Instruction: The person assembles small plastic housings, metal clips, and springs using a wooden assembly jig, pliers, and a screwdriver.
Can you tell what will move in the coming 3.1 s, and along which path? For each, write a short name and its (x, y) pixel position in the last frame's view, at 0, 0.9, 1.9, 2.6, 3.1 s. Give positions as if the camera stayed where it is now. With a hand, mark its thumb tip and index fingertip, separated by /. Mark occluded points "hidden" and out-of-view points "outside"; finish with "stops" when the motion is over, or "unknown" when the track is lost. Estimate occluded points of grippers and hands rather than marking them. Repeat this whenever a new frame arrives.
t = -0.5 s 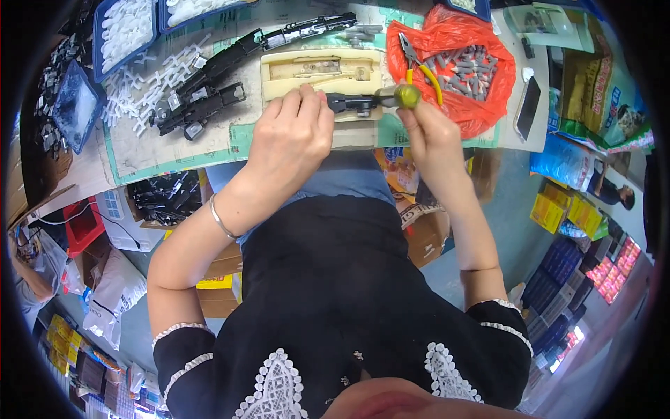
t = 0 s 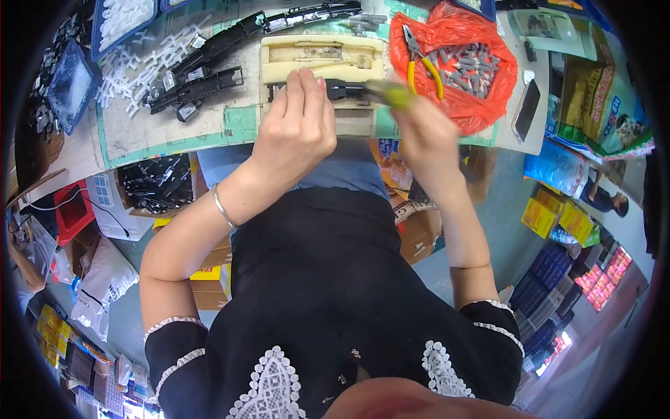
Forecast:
small hammer with yellow-green tip: (392, 95) (375, 97) (350, 60) (274, 69) (514, 53)
long black plastic housing: (199, 90) (199, 90) (199, 90) (224, 120) (222, 120)
left hand: (316, 98)/(309, 88) (316, 103)/(313, 82) (330, 145)/(327, 140) (325, 146)/(325, 136) (327, 111)/(334, 78)
right hand: (394, 110)/(393, 79) (383, 109)/(382, 87) (341, 88)/(336, 63) (292, 84)/(291, 62) (510, 75)/(515, 65)

